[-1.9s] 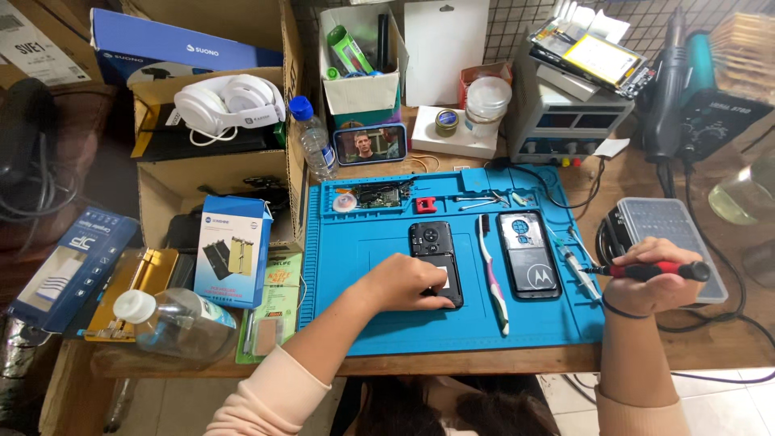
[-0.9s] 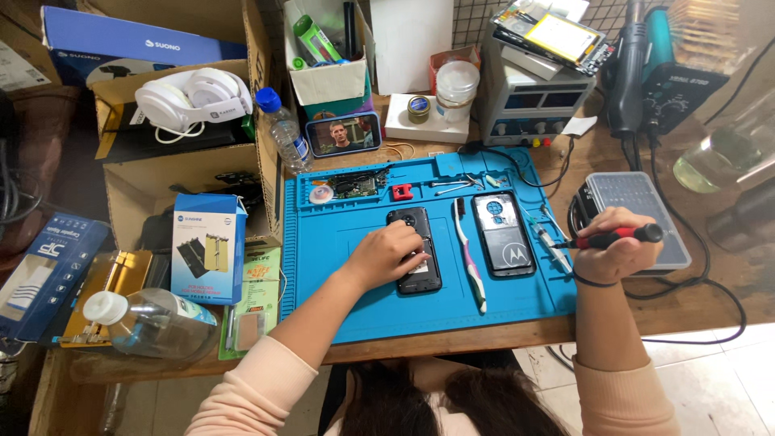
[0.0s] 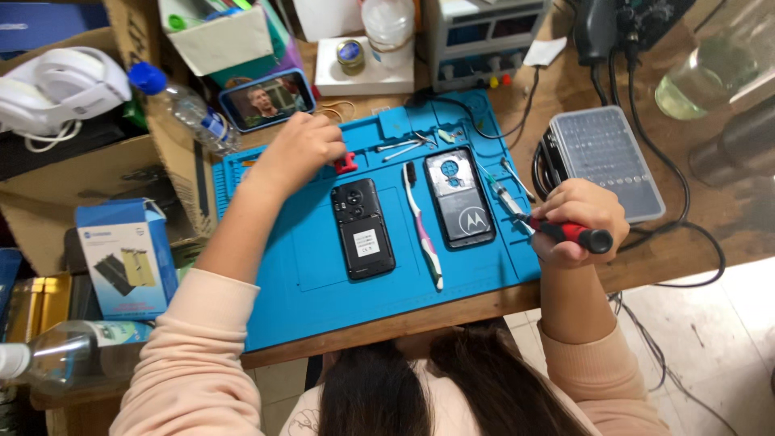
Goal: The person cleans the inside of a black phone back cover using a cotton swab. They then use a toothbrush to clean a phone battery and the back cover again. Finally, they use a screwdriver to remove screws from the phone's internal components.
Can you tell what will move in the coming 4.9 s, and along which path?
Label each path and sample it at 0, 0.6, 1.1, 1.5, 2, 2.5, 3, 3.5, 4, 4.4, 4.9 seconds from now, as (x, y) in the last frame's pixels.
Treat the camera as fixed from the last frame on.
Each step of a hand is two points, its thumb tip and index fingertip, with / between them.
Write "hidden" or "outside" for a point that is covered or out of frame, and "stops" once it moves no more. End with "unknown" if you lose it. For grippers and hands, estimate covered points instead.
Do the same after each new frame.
left hand: (339, 157)/(332, 164) (334, 165)/(336, 167) (340, 169)/(340, 171) (311, 153)/(320, 157) (350, 152)/(356, 156) (491, 167)/(490, 168) (487, 159)/(493, 165) (316, 147)/(323, 151) (335, 173)/(331, 168) (336, 169)/(330, 174) (336, 163)/(333, 168)

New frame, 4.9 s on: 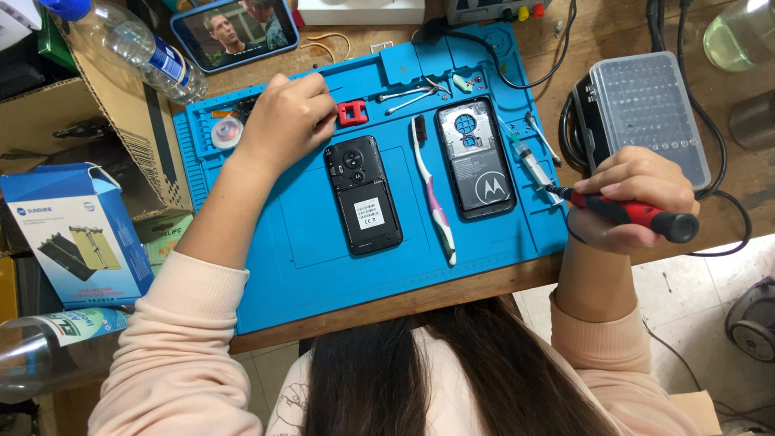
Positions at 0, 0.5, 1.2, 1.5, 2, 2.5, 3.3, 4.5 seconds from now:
left hand: (330, 115)/(326, 121) (333, 117)/(327, 122) (338, 104)/(336, 106) (494, 125)/(492, 124) (514, 119)/(523, 120) (328, 105)/(335, 97) (335, 115)/(337, 122) (486, 106)/(516, 114)

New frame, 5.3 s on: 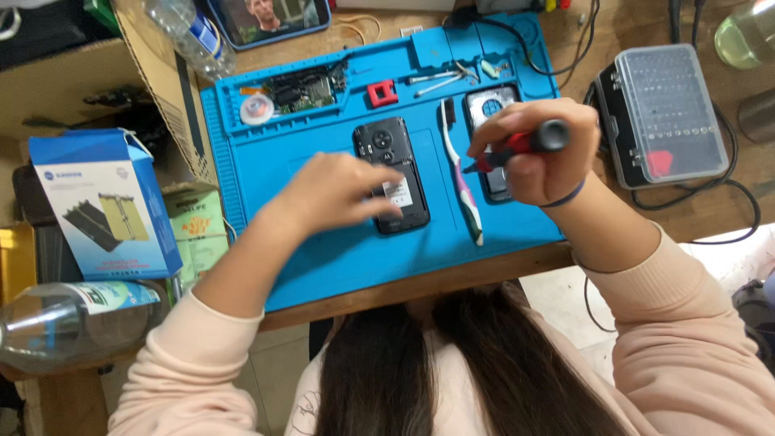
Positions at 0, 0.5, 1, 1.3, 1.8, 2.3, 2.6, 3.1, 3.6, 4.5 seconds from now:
red and black screwdriver: (515, 145) (456, 117) (441, 57) (457, 94) (450, 94) (454, 125) (452, 150) (466, 156) (459, 162) (464, 166)
left hand: (403, 212)/(402, 186) (393, 246)/(413, 208) (406, 251)/(414, 208) (399, 246)/(417, 209) (393, 242)/(410, 214) (394, 227)/(401, 198) (398, 209)/(382, 216) (395, 220)/(381, 226) (396, 220)/(389, 225) (396, 222)/(388, 225)
right hand: (516, 175)/(500, 130) (459, 131)/(453, 105) (440, 84)/(454, 38) (434, 117)/(440, 94) (437, 113)/(439, 96) (438, 146)/(439, 123) (424, 167)/(434, 166) (460, 176)/(440, 154) (462, 190)/(437, 164) (462, 196)/(440, 165)

